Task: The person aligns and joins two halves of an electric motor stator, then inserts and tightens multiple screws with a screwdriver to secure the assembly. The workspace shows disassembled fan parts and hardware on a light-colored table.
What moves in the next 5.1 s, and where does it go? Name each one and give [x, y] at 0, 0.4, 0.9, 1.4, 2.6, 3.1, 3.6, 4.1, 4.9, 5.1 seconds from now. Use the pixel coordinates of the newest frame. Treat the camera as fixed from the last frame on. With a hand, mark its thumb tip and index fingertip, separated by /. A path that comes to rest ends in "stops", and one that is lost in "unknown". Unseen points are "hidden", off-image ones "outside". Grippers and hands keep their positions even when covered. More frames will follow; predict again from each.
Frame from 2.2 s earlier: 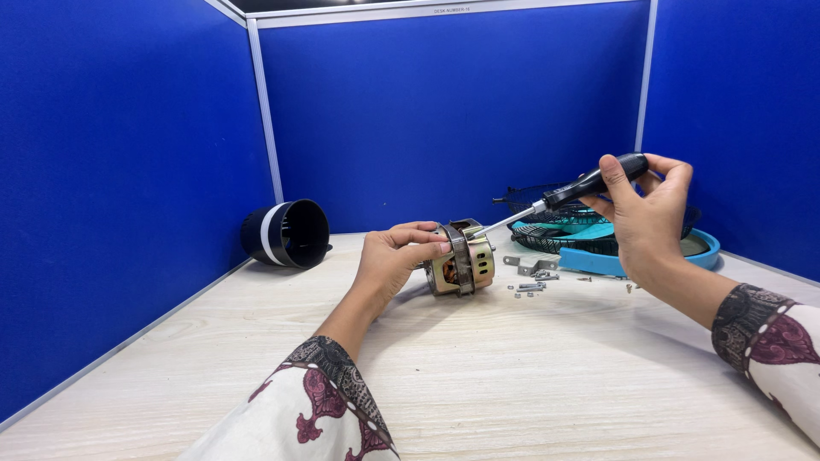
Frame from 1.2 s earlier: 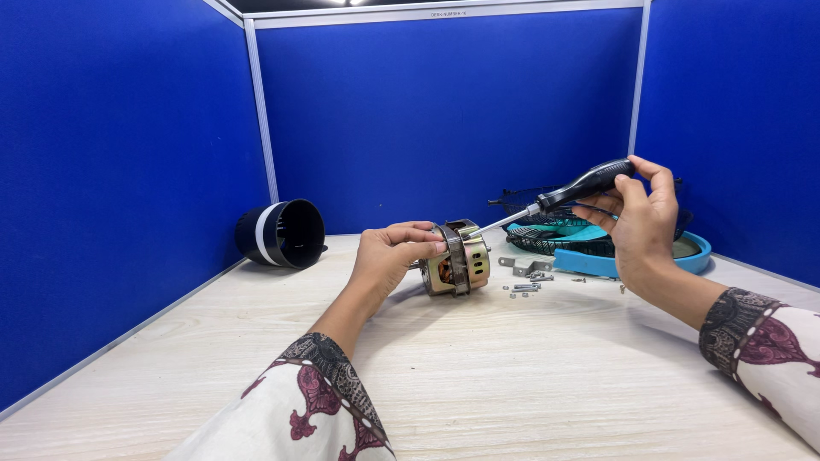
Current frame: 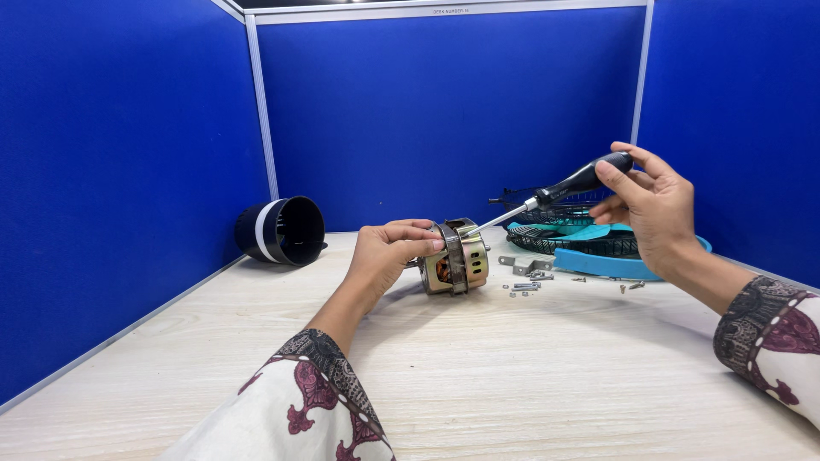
right hand: [604, 167]/[609, 152] [615, 163]/[609, 155] [614, 162]/[623, 170] [620, 158]/[606, 153] [617, 163]/[608, 149] [614, 170]/[606, 159] [611, 164]/[611, 147] [625, 161]/[611, 169] [620, 157]/[629, 167] [617, 157]/[630, 161]

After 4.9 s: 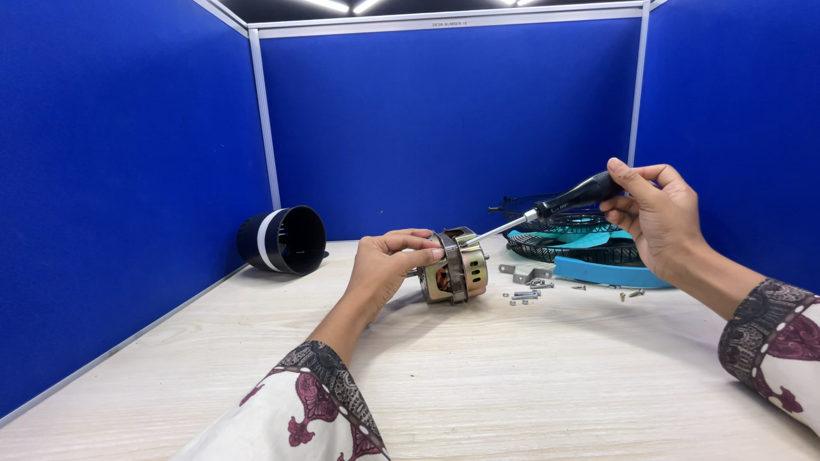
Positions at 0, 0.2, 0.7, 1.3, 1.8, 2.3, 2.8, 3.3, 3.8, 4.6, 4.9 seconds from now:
black-handled screwdriver: [548, 207] [550, 208] [551, 213] [551, 206] [552, 211] [553, 212] [552, 213] [551, 211] [549, 223] [548, 239] [547, 242]
right hand: [617, 165]/[627, 175] [614, 165]/[627, 169] [604, 177]/[613, 183] [600, 173]/[610, 167] [597, 179]/[592, 181] [599, 177]/[604, 183] [610, 179]/[595, 179] [627, 174]/[600, 165] [597, 189]/[602, 209] [577, 260]/[574, 227] [575, 255]/[569, 237]

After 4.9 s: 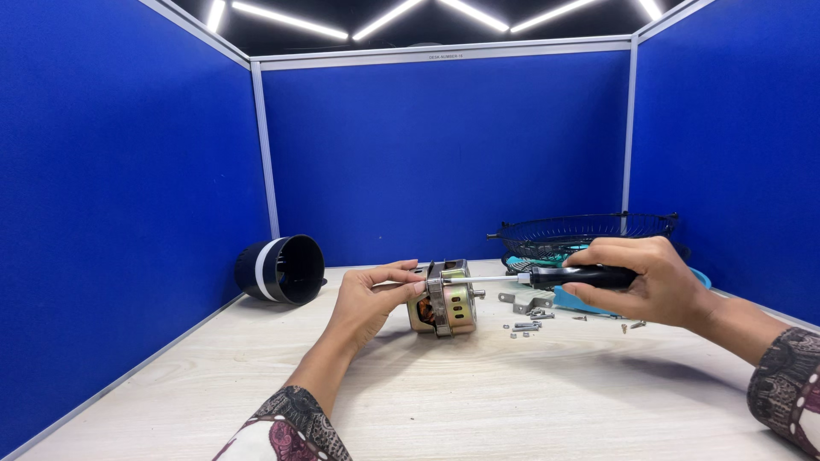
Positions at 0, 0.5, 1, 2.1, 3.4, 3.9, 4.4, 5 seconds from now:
metal electric fan motor: [442, 298] [443, 298] [442, 300] [445, 309] [463, 301] [463, 308] stops
black-handled screwdriver: [543, 278] [544, 271] [541, 257] [525, 268] [500, 224] [477, 233] [493, 223] [531, 304]
silver motor screw: hidden hidden hidden [532, 318] [492, 283] [473, 286] [473, 286] hidden
left hand: [421, 288]/[422, 282] [425, 285]/[427, 280] [426, 287]/[429, 282] [479, 287]/[450, 278] [513, 323]/[424, 267] [451, 294]/[449, 288] [448, 308]/[452, 261] [465, 356]/[477, 275]
right hand: [571, 291]/[565, 272] [573, 287]/[568, 265] [565, 267]/[571, 253] [537, 322]/[540, 313] [501, 286]/[514, 270] [483, 287]/[491, 269] [486, 278]/[491, 263] [530, 306]/[544, 297]

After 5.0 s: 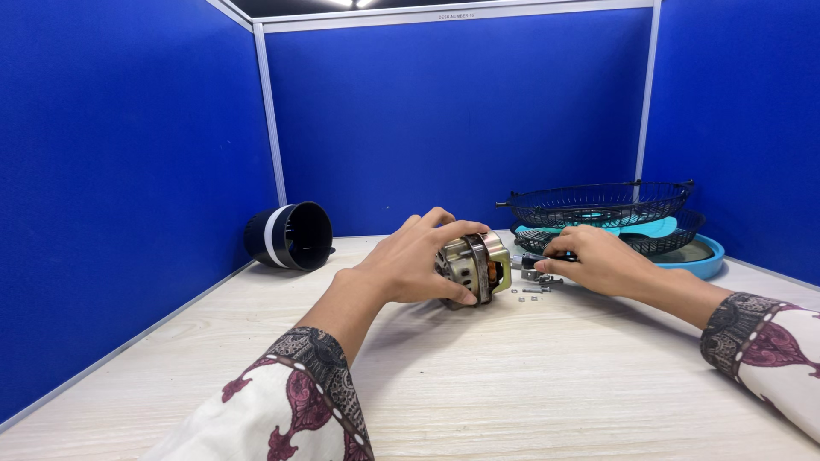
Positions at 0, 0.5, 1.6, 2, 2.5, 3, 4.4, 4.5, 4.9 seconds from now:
small hex nut: [534, 298] [534, 298] [500, 247] stops
left hand: [472, 312]/[485, 234] [466, 318]/[489, 245] [506, 298]/[483, 240] [508, 300]/[485, 242] [506, 298]/[484, 238] [509, 296]/[485, 238] [483, 266]/[483, 240] [485, 267]/[483, 241] [491, 269]/[484, 243]
right hand: [537, 268]/[551, 261] [533, 284]/[527, 281] [509, 253]/[504, 240] [503, 258]/[495, 247] [507, 261]/[497, 245] [506, 260]/[494, 245] [507, 256]/[494, 246] stops

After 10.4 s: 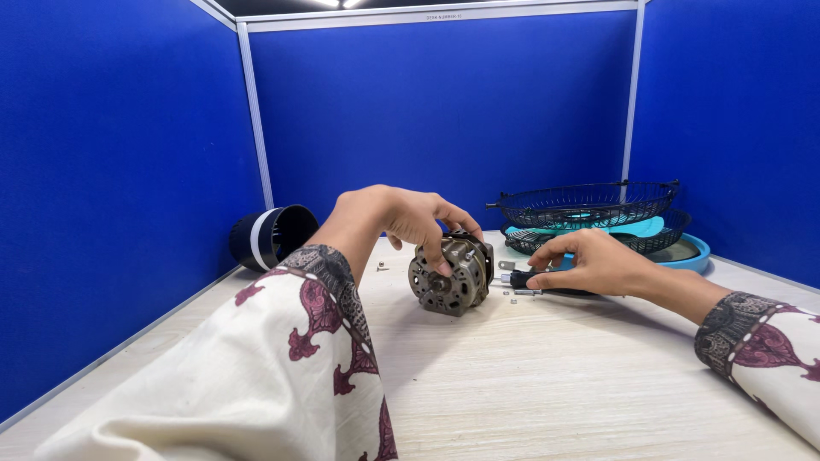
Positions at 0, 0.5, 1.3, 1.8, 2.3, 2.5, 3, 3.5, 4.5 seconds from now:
black-handled screwdriver: [523, 279] [531, 271] [559, 242] [559, 246] [556, 231] [554, 223] [557, 244] [553, 235] [553, 219]
left hand: [443, 280]/[481, 239] [420, 255]/[474, 218] [449, 256]/[447, 248] [444, 252]/[447, 251] [444, 250]/[447, 250] [445, 250]/[448, 250] [443, 251]/[446, 250] [440, 251]/[443, 248] [438, 250]/[436, 248]
right hand: [528, 287]/[534, 268] [544, 280]/[532, 259] [564, 259]/[553, 246] [562, 263]/[558, 247] [563, 248]/[553, 226] [557, 236]/[546, 218] [590, 257]/[576, 219] [592, 192]/[585, 208] [607, 178]/[589, 206]

